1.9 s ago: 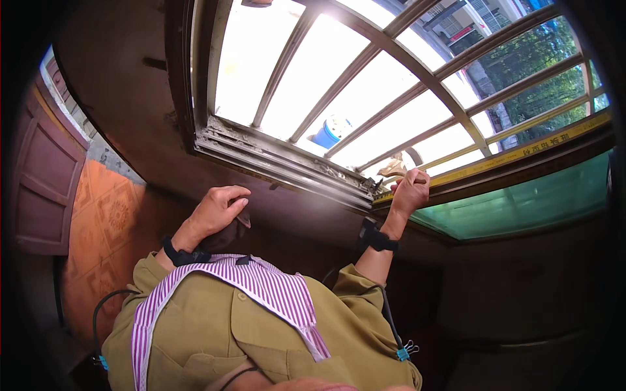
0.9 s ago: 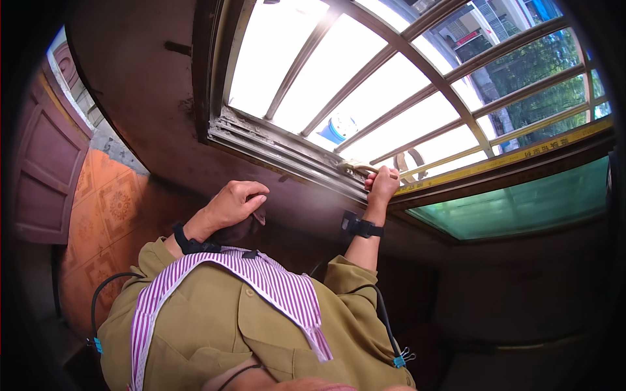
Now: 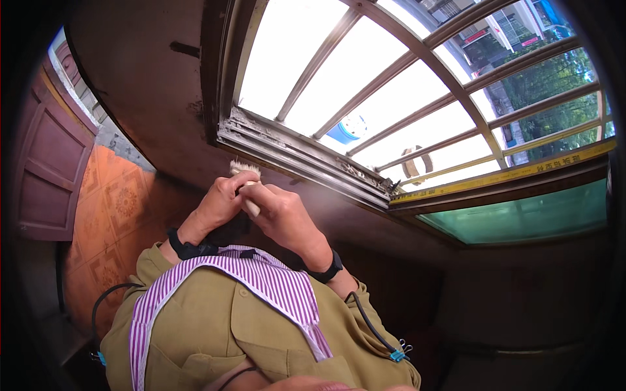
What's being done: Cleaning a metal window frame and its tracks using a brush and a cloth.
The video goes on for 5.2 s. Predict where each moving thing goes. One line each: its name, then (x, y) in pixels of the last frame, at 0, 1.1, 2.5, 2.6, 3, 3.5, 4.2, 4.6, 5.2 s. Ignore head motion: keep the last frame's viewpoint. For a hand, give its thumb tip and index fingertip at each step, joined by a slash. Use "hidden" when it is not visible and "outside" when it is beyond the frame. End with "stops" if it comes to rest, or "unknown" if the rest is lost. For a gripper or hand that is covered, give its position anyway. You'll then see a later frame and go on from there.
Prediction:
small wooden-handled brush: (247, 186) (256, 194) (243, 188) (236, 189) (228, 188) (225, 188) (219, 187) (219, 187) (218, 195)
dark brown cloth: (231, 231) (256, 230) (239, 226) (234, 228) (227, 228) (224, 228) (218, 228) (220, 226) (218, 233)
left hand: (250, 192)/(259, 169) (266, 196)/(266, 187) (246, 194)/(252, 181) (240, 195)/(245, 182) (237, 191)/(238, 182) (234, 190)/(234, 183) (227, 190)/(228, 182) (227, 188)/(227, 180) (223, 202)/(226, 188)
right hand: (251, 207)/(244, 190) (395, 181)/(391, 180) (369, 173)/(370, 177) (361, 169)/(359, 175) (321, 147)/(322, 145) (385, 185)/(386, 181) (396, 182)/(395, 182) (377, 181)/(375, 180) (372, 181)/(373, 183)

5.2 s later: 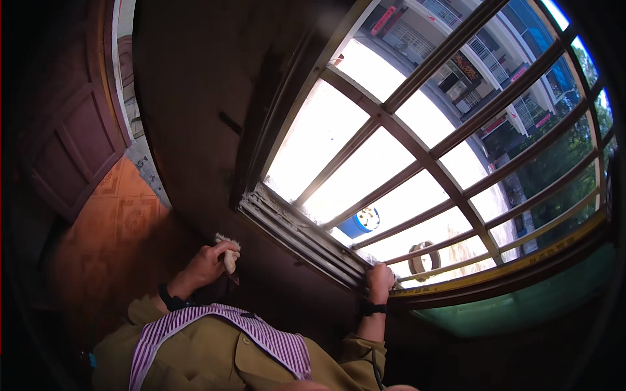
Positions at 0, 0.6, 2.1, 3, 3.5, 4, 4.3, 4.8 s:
small wooden-handled brush: (228, 252) (238, 253) (223, 249) (229, 248) (295, 268) (364, 259) (373, 261) (362, 256)
dark brown cloth: (219, 284) (230, 289) (219, 284) (224, 282) (246, 291) (245, 284) (228, 283) (221, 280)
left hand: (231, 259)/(237, 248) (241, 262)/(248, 251) (231, 252)/(233, 245) (237, 252)/(239, 244) (293, 279)/(297, 272) (270, 267)/(280, 246) (248, 261)/(254, 244) (242, 256)/(247, 244)
right hand: (373, 270)/(374, 272) (366, 265)/(376, 269) (385, 278)/(380, 276) (357, 263)/(354, 256) (286, 278)/(295, 266) (362, 255)/(364, 255) (378, 256)/(376, 255) (370, 241)/(370, 246)

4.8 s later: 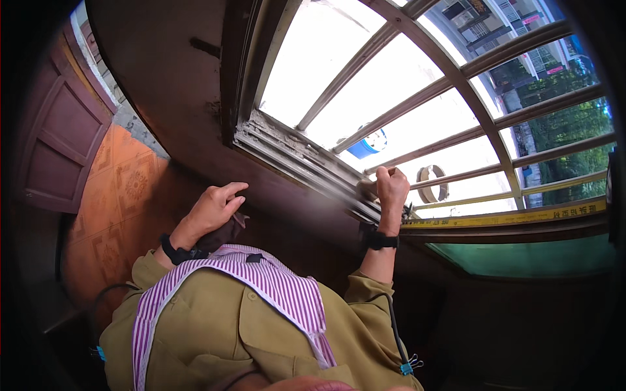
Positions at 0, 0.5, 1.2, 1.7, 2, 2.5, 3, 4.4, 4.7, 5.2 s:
small wooden-handled brush: (375, 186) (344, 164) (233, 180) (231, 196) (230, 194) (208, 185) (199, 178) (121, 202) (126, 196) (133, 186)
dark brown cloth: (223, 232) (229, 234) (233, 232) (233, 246) (231, 243) (211, 236) (213, 228) (147, 240) (151, 229) (158, 226)
left hand: (242, 200)/(246, 185) (248, 199)/(253, 183) (239, 186)/(238, 172) (238, 201)/(235, 189) (235, 199)/(233, 186) (212, 190)/(209, 178) (203, 184)/(200, 171) (122, 203)/(121, 194) (125, 196)/(125, 189) (134, 187)/(133, 178)
right hand: (383, 169)/(383, 174) (351, 151)/(351, 156) (324, 158)/(324, 154) (315, 161)/(316, 160) (311, 160)/(316, 158) (361, 183)/(357, 181) (336, 184)/(341, 181) (315, 148)/(319, 151) (305, 144)/(311, 147) (346, 166)/(346, 166)

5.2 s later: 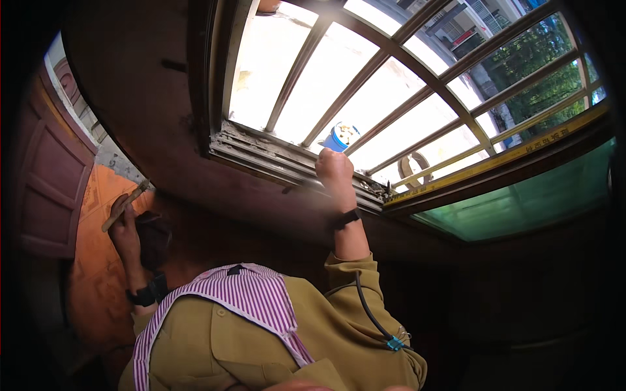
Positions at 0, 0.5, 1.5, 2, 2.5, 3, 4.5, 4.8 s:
small wooden-handled brush: (127, 203) (223, 203) (296, 133) (282, 135) (260, 113) (265, 85) (279, 143) (294, 147)
dark brown cloth: (154, 239) (211, 242) (192, 256) (180, 251) (175, 256) (176, 258) (195, 253) (193, 254)
left hand: (128, 204)/(127, 196) (227, 208)/(229, 197) (187, 220)/(185, 209) (177, 214)/(177, 205) (168, 218)/(167, 211) (165, 224)/(163, 218) (188, 217)/(187, 212) (188, 214)/(188, 209)
right hand: (323, 159)/(323, 159) (282, 209)/(286, 180) (297, 131)/(298, 130) (286, 134)/(286, 132) (260, 106)/(263, 108) (265, 79)/(265, 83) (287, 136)/(288, 141) (296, 134)/(300, 143)

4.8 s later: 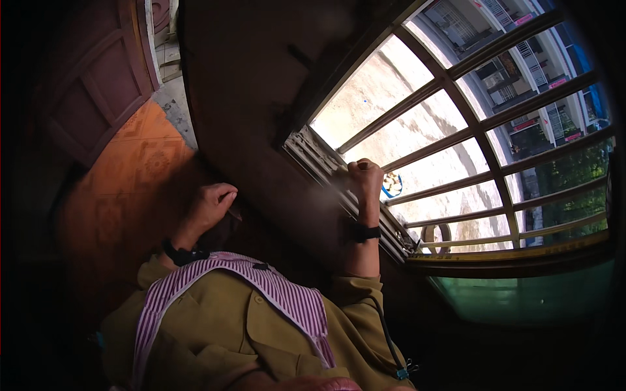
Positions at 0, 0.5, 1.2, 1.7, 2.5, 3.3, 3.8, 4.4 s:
small wooden-handled brush: (350, 173) (336, 158) (339, 140) (339, 126) hidden (313, 135) (332, 128) (329, 144)
dark brown cloth: (222, 230) (212, 234) (213, 231) (215, 229) (206, 226) (198, 226) (195, 223) (195, 218)
left hand: (233, 192)/(234, 188) (216, 196)/(217, 192) (215, 194)/(216, 190) (217, 193)/(217, 188) (206, 190)/(207, 186) (199, 188)/(200, 183) (196, 183)/(197, 178) (199, 181)/(199, 176)
right hand: (356, 162)/(356, 171) (338, 153)/(343, 156) (347, 132)/(345, 136) (341, 129)/(342, 129) (310, 128)/(311, 130) (316, 132)/(316, 133) (331, 124)/(332, 127) (329, 135)/(330, 139)

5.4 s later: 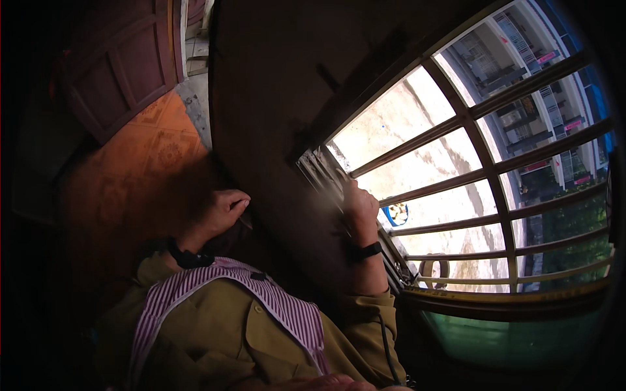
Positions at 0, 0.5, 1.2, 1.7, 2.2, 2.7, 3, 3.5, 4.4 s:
small wooden-handled brush: (350, 188) (343, 195) (367, 216) (357, 224) (359, 228) (353, 215) (322, 174) (323, 172) (352, 187)
dark brown cloth: (231, 238) (231, 237) (237, 239) (228, 243) (237, 241) (219, 245) (216, 244) (215, 237) (217, 238)
left hand: (246, 203)/(248, 199) (243, 204)/(244, 201) (250, 209)/(252, 205) (238, 210)/(239, 206) (255, 210)/(257, 206) (230, 211)/(231, 207) (224, 212)/(225, 209) (225, 202)/(226, 198) (223, 204)/(224, 199)
right hand: (350, 191)/(349, 187) (342, 190)/(348, 199) (369, 224)/(369, 216) (360, 229)/(360, 226) (358, 239)/(361, 230) (344, 230)/(354, 213) (323, 185)/(325, 166) (324, 176)/(324, 170) (349, 189)/(345, 185)

